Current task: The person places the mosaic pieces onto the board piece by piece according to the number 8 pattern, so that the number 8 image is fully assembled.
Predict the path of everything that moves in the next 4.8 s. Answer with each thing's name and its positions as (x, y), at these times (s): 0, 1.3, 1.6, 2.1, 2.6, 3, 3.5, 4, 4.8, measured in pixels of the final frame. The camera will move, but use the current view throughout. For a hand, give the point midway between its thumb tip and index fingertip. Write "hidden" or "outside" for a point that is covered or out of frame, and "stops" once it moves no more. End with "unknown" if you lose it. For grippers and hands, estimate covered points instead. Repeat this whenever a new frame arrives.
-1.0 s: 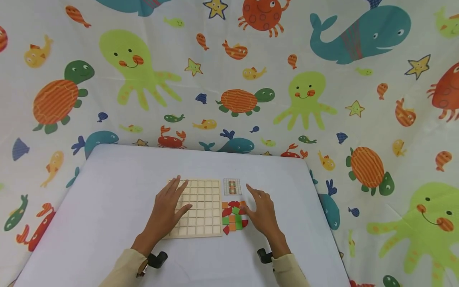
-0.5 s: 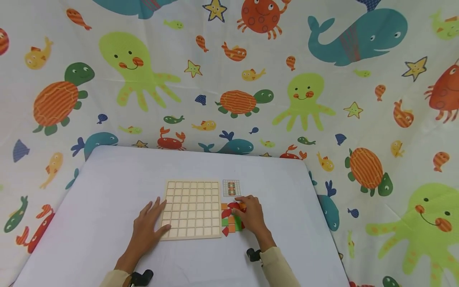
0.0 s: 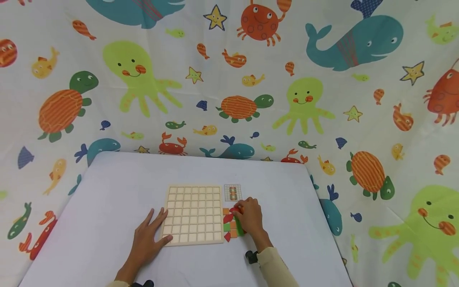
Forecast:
red quarter-circle mosaic piece: (233, 210) (212, 201) (199, 197) (186, 197) stops
right hand: (229, 210) (208, 200) (195, 197) (183, 196) (183, 196) (184, 194) (206, 196) (222, 205) (220, 212)

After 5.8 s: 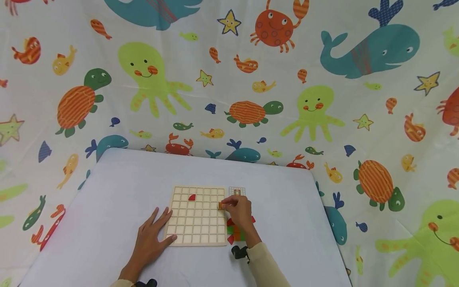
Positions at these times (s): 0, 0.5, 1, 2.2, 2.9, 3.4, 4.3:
orange square mosaic piece: (222, 206) (206, 199) (200, 197) stops
red quarter-circle mosaic piece: (242, 216) (242, 216) (242, 216) hidden (242, 215) (242, 214) (226, 204)
right hand: (217, 204) (202, 198) (196, 196) (218, 198) (237, 214) (237, 216) (222, 203)

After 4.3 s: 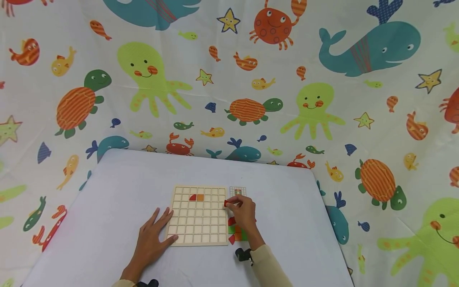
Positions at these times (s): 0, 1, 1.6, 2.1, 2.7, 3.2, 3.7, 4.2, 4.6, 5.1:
red quarter-circle mosaic piece: (227, 204) (208, 197) stops
green square mosaic piece: (242, 221) (242, 221) (242, 221) (242, 221) (242, 221) (242, 221) (242, 221) (240, 219) (226, 213) (208, 209)
right hand: (223, 203) (203, 197) (202, 197) (211, 197) (230, 205) (236, 218) (237, 222) (236, 218) (224, 211) (205, 207)

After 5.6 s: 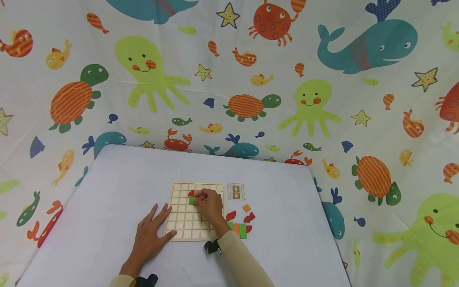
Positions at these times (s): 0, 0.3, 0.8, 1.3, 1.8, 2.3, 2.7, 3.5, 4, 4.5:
green square mosaic piece: (230, 225) (230, 225) (230, 225) (230, 225) (230, 225) (230, 225) (230, 225) (227, 220) (212, 207) (206, 201)
left hand: (169, 220) (169, 220) (160, 209) stops
right hand: (189, 199) (188, 199) (188, 199) (196, 199) (227, 202) (227, 221) (225, 227) (224, 219) (208, 205) (203, 199)

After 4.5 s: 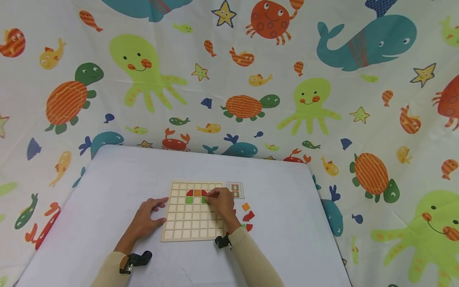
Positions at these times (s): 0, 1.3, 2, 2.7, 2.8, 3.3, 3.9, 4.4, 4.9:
red quarter-circle mosaic piece: hidden (233, 212) (234, 214) (221, 210) (216, 209) (196, 207) (186, 209) stops
right hand: (201, 198) (228, 212) (231, 215) (218, 210) (214, 210) (194, 209) (185, 210) stops

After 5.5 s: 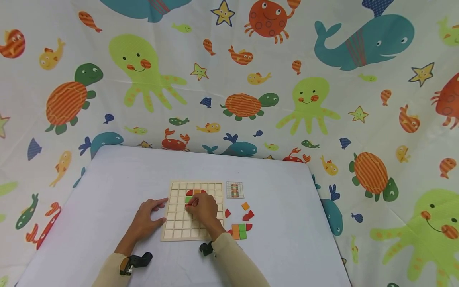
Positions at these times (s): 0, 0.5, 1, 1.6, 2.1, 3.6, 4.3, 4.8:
orange square mosaic piece: (245, 206) (245, 206) (245, 206) (245, 206) (245, 206) (216, 199) (196, 203) (196, 204)
right hand: (183, 208) (184, 208) (205, 203) (240, 203) (242, 207) (213, 198) (193, 203) (193, 204)

